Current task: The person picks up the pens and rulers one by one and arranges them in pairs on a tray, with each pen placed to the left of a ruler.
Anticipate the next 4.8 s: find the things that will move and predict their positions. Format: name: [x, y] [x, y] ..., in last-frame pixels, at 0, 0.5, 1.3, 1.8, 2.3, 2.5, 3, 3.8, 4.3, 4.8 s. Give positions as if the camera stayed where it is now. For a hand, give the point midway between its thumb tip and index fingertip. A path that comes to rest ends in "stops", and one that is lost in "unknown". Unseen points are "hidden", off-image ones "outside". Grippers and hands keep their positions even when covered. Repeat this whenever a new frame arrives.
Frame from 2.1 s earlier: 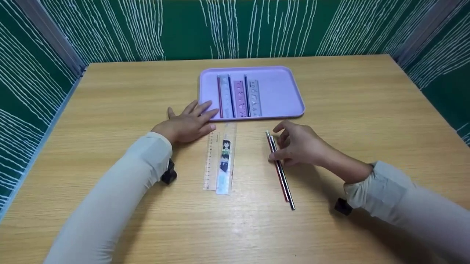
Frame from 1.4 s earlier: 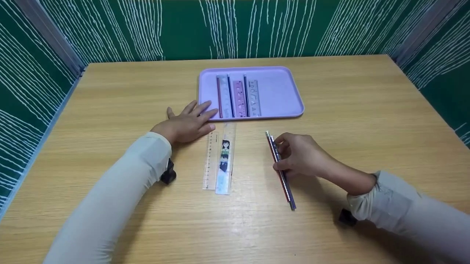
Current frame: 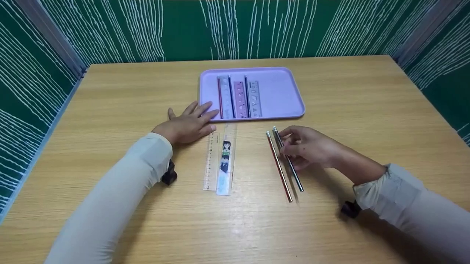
black striped pencil: [289, 159] [287, 147] [284, 132] [280, 126] [276, 117] [274, 113] [271, 101] [267, 90] [267, 91] [263, 97]
right hand: [290, 142] [289, 130] [288, 117] [285, 111] [283, 102] [282, 98] [280, 87] [277, 76] [277, 79] [275, 86]

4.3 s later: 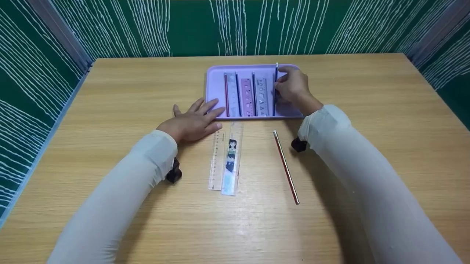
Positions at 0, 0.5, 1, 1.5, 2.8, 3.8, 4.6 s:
right hand: [286, 76] [284, 84] [276, 90] [252, 119] [244, 142] [247, 139] [248, 137]

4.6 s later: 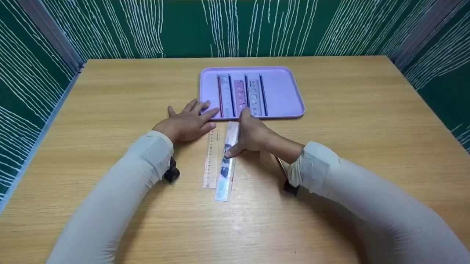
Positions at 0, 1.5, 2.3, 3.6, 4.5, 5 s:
cartoon-printed ruler: [228, 161] [229, 158] [232, 151] [241, 144] [250, 140] [255, 136]
right hand: [241, 136] [245, 134] [247, 126] [252, 123] [260, 128] [265, 131]

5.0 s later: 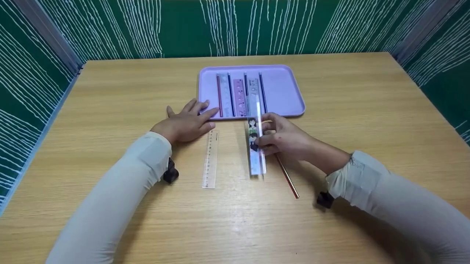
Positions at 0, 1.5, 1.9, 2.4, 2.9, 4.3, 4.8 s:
cartoon-printed ruler: [255, 136] [281, 92] [279, 83] [272, 86] [269, 90] stops
right hand: [265, 130] [293, 94] [291, 83] [285, 88] [284, 93] [283, 122] [283, 144]

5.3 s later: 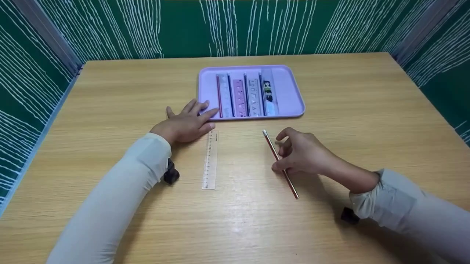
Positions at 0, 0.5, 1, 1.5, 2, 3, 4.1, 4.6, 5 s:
red striped pencil: [281, 164] [281, 164] [283, 160] [284, 150] [289, 132] [291, 104] [287, 89] [282, 90] [280, 93]
right hand: [285, 154] [287, 156] [289, 153] [290, 142] [295, 129] [299, 104] [296, 87] [292, 91] [289, 96]

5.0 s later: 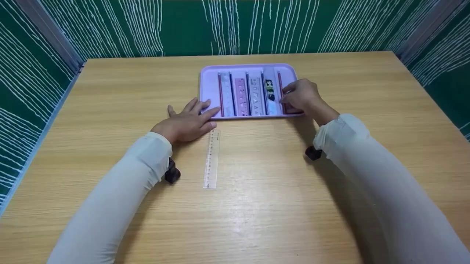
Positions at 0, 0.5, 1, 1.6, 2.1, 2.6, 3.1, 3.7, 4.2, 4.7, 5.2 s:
right hand: [291, 95] [294, 86] [267, 104] [235, 131] [227, 136] [226, 139] [226, 142] [227, 142] [230, 144] [232, 141] [232, 140]

